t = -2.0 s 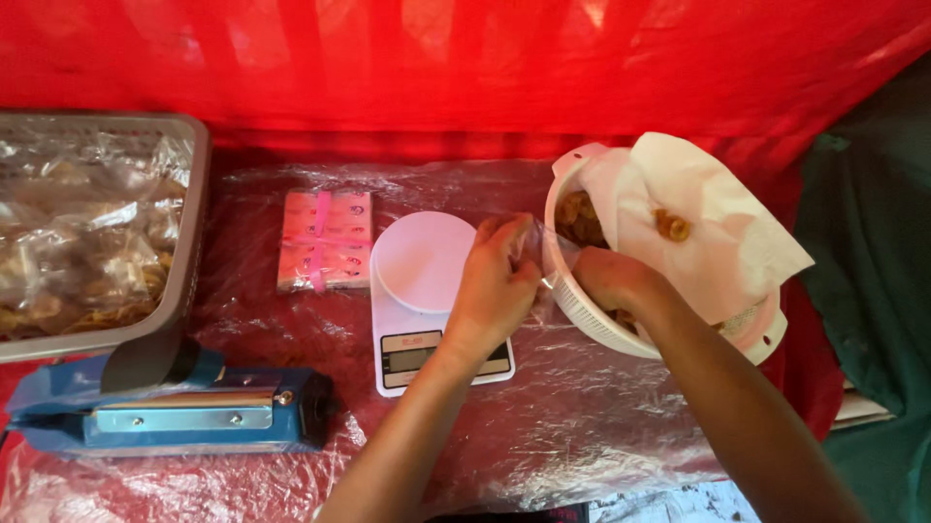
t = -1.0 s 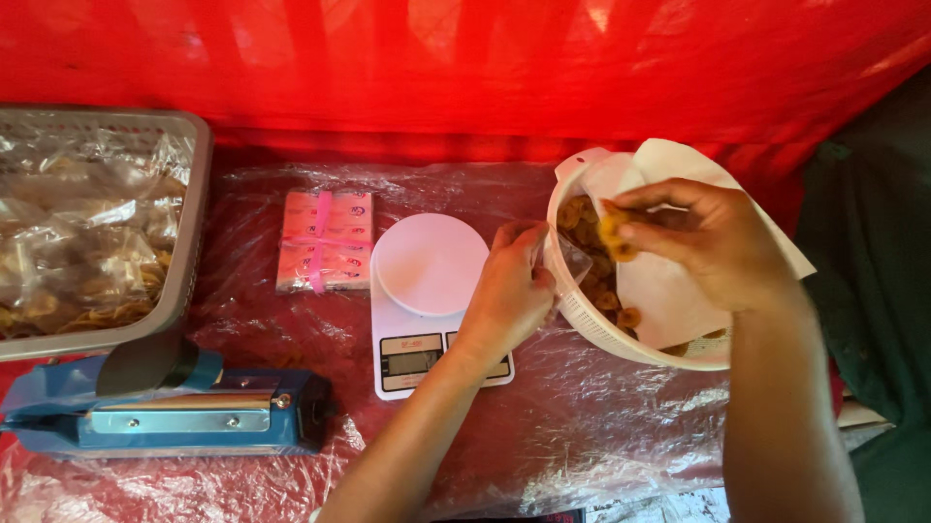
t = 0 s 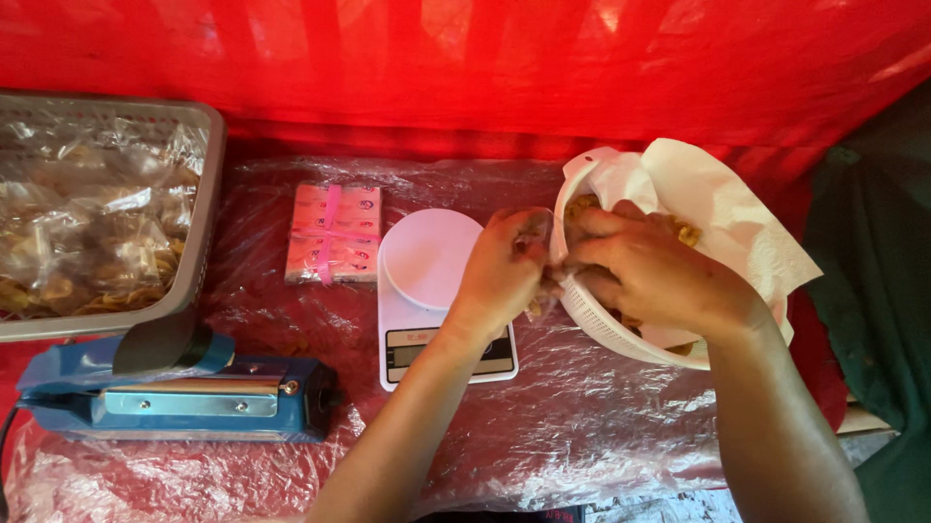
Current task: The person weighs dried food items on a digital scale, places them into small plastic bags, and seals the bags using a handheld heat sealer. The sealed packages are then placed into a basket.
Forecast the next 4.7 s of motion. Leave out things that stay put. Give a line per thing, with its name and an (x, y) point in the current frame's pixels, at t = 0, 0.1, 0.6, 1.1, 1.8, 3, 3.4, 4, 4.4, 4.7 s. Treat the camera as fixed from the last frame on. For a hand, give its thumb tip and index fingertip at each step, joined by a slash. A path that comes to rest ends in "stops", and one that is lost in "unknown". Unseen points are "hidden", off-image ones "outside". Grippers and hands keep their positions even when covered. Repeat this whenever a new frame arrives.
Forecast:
small clear plastic bag: (544, 276) (546, 271) (547, 223) (540, 356) (527, 260) (523, 285) (527, 285) (509, 268) (472, 230) (443, 236)
handful of banana chips: hidden hidden hidden hidden hidden (624, 246) (599, 268) hidden hidden hidden
left hand: (541, 245)/(559, 226) (542, 235)/(555, 209) (487, 250)/(541, 242) (496, 274)/(521, 293) (491, 254)/(535, 250) (472, 267)/(519, 266) (475, 267)/(526, 255) (452, 275)/(496, 248) (512, 346)/(515, 352) (419, 337)/(392, 312)
right hand: (578, 280)/(566, 271) (585, 262)/(574, 255) (600, 222)/(595, 209) (554, 326)/(531, 312) (589, 257)/(563, 234) (644, 268)/(640, 232) (586, 288)/(588, 259) (546, 262)/(548, 247) (509, 211)/(489, 204) (470, 273)/(451, 268)

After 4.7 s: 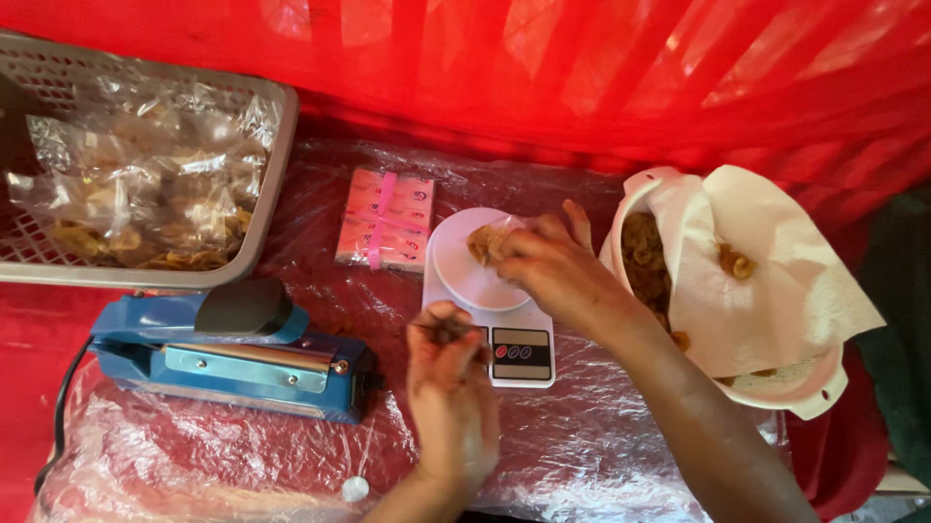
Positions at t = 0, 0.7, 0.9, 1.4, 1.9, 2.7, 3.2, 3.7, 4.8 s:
small clear plastic bag: (495, 243) (500, 251) (500, 251) (510, 259) (509, 262) (507, 268) (506, 268) stops
left hand: (468, 339)/(444, 312) (423, 303)/(403, 276) (430, 305)/(409, 277) (508, 292)/(492, 243) (490, 266)/(489, 244) (494, 281)/(483, 239) (494, 283)/(479, 236) (491, 284)/(484, 249) (480, 290)/(473, 254)
right hand: (517, 282)/(498, 274) (590, 299)/(604, 261) (645, 303)/(660, 272) (630, 304)/(627, 290) (653, 265)/(651, 244) (624, 272)/(621, 252) (626, 276)/(625, 274) (631, 290)/(628, 278) (661, 260)/(661, 243)

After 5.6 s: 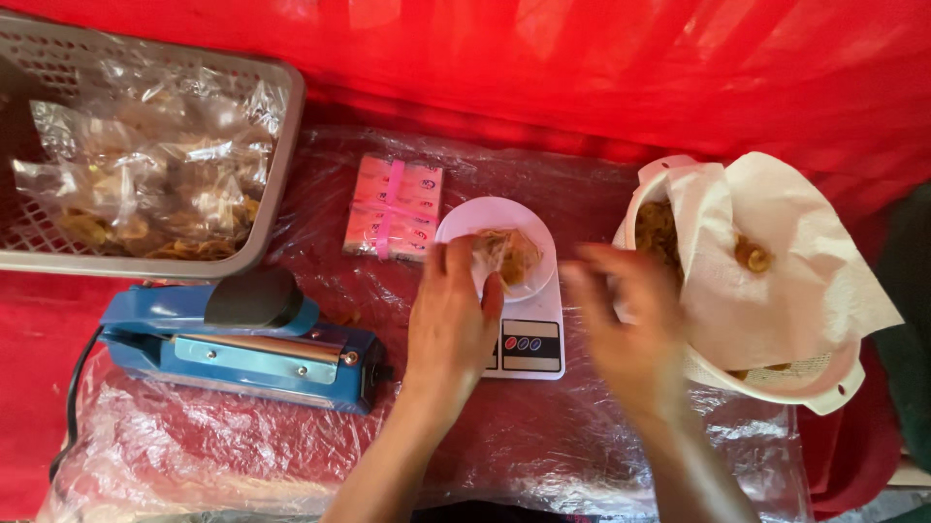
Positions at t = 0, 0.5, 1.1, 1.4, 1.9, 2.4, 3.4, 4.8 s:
left hand: (493, 272)/(470, 233) (506, 293)/(486, 239) (511, 297)/(505, 254) (507, 297)/(500, 259) (492, 327)/(507, 267) (494, 333)/(498, 279) (501, 332)/(497, 269) (503, 334)/(494, 259)
right hand: (571, 276)/(591, 251) (662, 327)/(689, 314) (666, 330)/(681, 318) (642, 336)/(652, 322) (527, 320)/(521, 289) (515, 314)/(513, 278) (526, 277)/(522, 262) (515, 261)/(519, 246)

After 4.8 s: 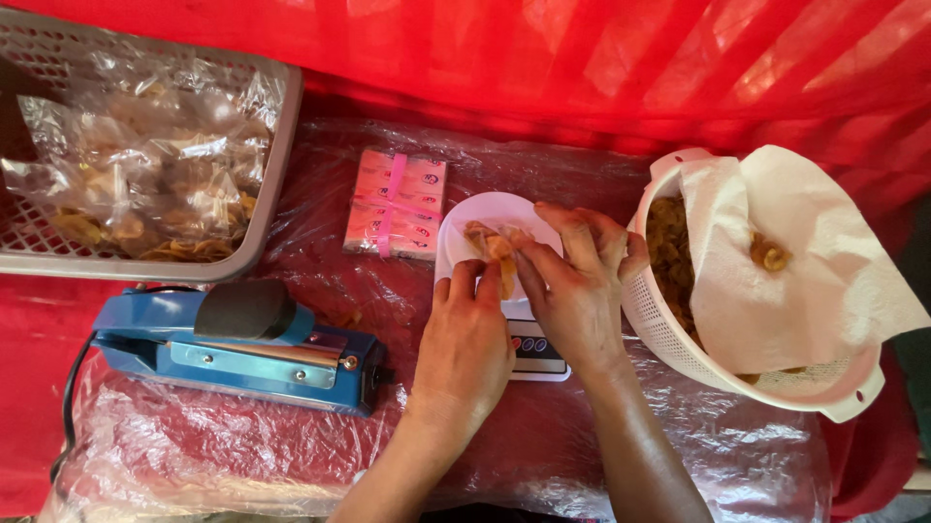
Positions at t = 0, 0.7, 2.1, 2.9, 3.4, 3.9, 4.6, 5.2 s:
single round banana chip: hidden hidden hidden (521, 274) (652, 291) (673, 300) (650, 294) (765, 261)
left hand: (505, 335)/(494, 258) (490, 302)/(496, 280) (487, 305)/(497, 267) (482, 291)/(492, 267) (492, 299)/(491, 258) (499, 296)/(498, 269) (489, 299)/(489, 267) (463, 328)/(506, 275)
right hand: (516, 260)/(520, 245) (523, 272)/(528, 263) (511, 271)/(503, 246) (527, 288)/(540, 282) (661, 309)/(684, 299) (679, 317)/(704, 313) (657, 308)/(677, 304) (736, 285)/(760, 284)

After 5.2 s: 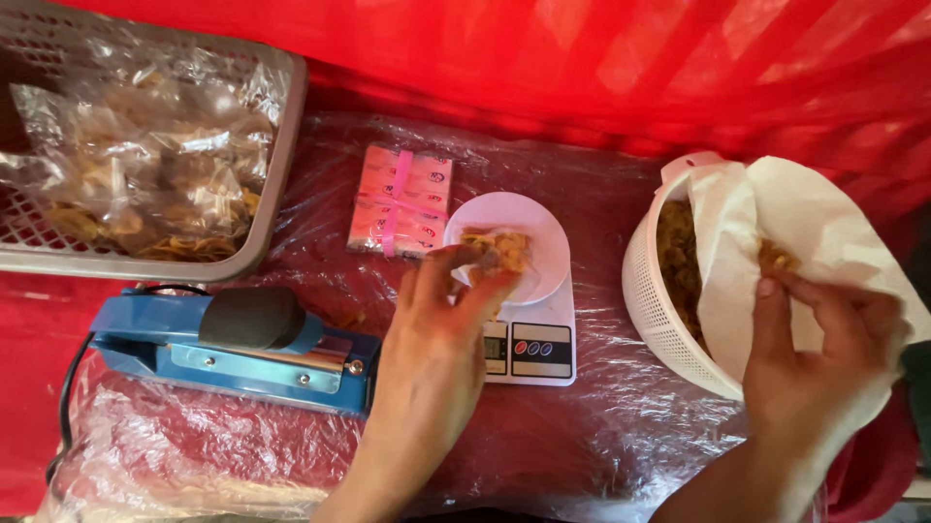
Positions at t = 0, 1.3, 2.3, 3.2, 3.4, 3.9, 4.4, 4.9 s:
small clear plastic bag: (498, 253) (571, 349) (600, 302) (599, 313) (590, 317) (586, 324) (582, 329) (579, 317)
left hand: (468, 327)/(512, 273) (544, 333)/(512, 314) (585, 349)/(580, 295) (567, 311)/(573, 294) (557, 292)/(575, 299) (546, 289)/(566, 299) (544, 292)/(556, 304) (558, 302)/(563, 290)
right hand: (744, 287)/(769, 286) (637, 328)/(630, 311) (745, 292)/(778, 234) (639, 309)/(638, 300) (643, 322)/(649, 294) (630, 359)/(647, 301) (700, 278)/(709, 277) (631, 293)/(619, 294)

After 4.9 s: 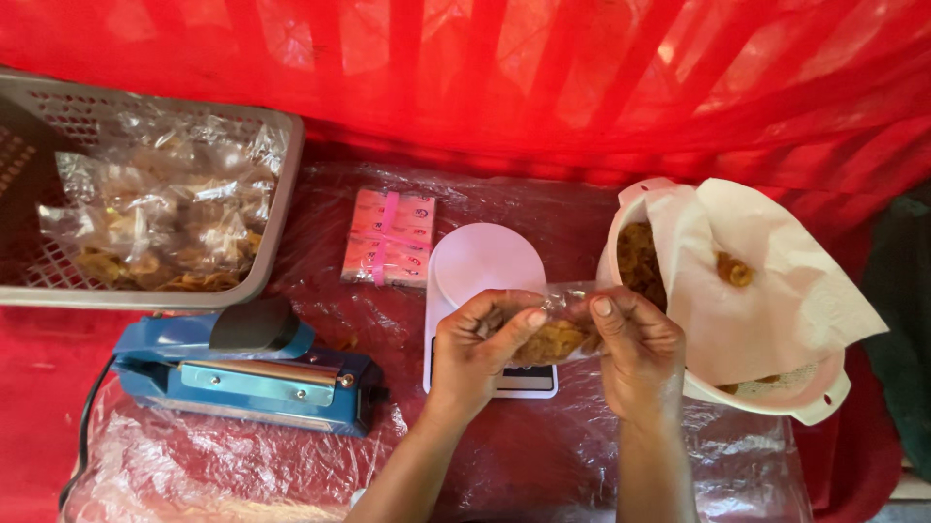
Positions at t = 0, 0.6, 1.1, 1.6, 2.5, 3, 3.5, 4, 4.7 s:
small clear plastic bag: (556, 328) (558, 328) (556, 312) (562, 328) (554, 328) (544, 328) (527, 385) (476, 349) (349, 355)
left hand: (533, 314)/(539, 304) (522, 294)/(534, 293) (519, 303)/(525, 299) (519, 306)/(530, 309) (515, 308)/(520, 297) (511, 305)/(517, 303) (522, 349)/(526, 343) (477, 382)/(474, 336) (346, 396)/(262, 349)
right hand: (603, 304)/(592, 306) (620, 300)/(614, 302) (629, 299)/(622, 300) (654, 306)/(635, 325) (600, 305)/(610, 293) (634, 314)/(607, 274) (526, 334)/(495, 374) (518, 311)/(483, 300) (344, 312)/(326, 329)

